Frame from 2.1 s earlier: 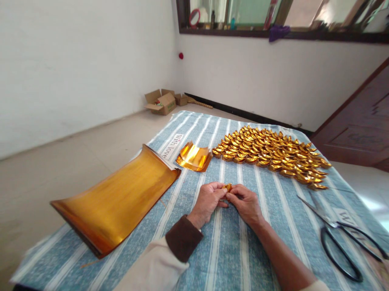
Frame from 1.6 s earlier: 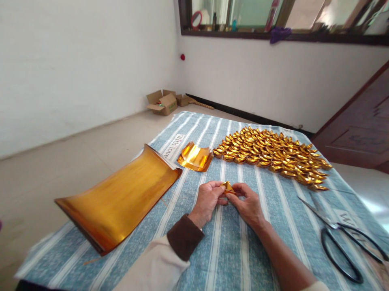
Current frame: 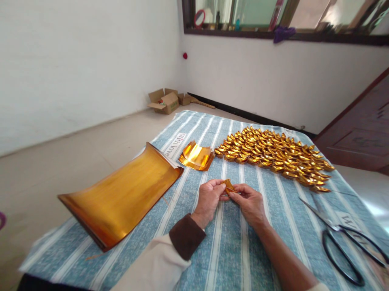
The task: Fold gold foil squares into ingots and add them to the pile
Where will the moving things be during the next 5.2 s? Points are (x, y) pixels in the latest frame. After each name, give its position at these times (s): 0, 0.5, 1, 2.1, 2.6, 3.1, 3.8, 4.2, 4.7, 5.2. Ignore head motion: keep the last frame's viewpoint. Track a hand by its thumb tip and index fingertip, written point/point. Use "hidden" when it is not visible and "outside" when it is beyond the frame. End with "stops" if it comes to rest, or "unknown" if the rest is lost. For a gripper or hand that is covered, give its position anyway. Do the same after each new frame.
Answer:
left hand: (228, 184)/(228, 184) (230, 184)/(227, 182) (232, 186)/(231, 188) (231, 186)/(227, 192) (231, 186)/(228, 190) stops

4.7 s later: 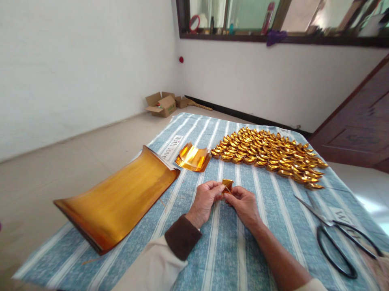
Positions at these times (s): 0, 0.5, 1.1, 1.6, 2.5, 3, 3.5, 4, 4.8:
left hand: (227, 185)/(225, 188) (227, 186)/(225, 188) (228, 188)/(227, 188) (229, 192)/(228, 190) (232, 195)/(232, 194) (232, 196)/(231, 197) (232, 196)/(231, 197) (226, 190)/(226, 189) (228, 191)/(228, 190)
right hand: (224, 193)/(227, 198) (224, 195)/(228, 186) (224, 198)/(229, 180) (225, 198)/(229, 181) (226, 198)/(229, 182) (225, 199)/(228, 183) (226, 198)/(228, 181) (228, 196)/(225, 187) (230, 195)/(225, 190)

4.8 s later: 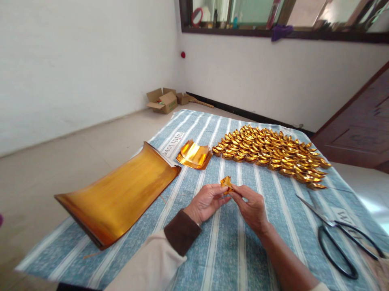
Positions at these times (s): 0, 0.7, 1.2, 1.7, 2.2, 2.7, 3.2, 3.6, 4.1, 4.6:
left hand: (229, 189)/(229, 188) (229, 190)/(230, 187) (230, 190)/(232, 186) (230, 190)/(230, 188) (231, 191)/(231, 191) (231, 190)/(231, 190) (232, 191)/(232, 190) (235, 194)/(235, 192) (234, 193)/(234, 191) (221, 182)/(227, 183)
right hand: (231, 193)/(226, 188) (231, 193)/(227, 190) (231, 194)/(227, 190) (230, 194)/(228, 186) (229, 195)/(228, 187) (230, 192)/(229, 186) (232, 190)/(230, 185) (235, 188)/(233, 183) (235, 188)/(232, 184) (234, 192)/(232, 188)

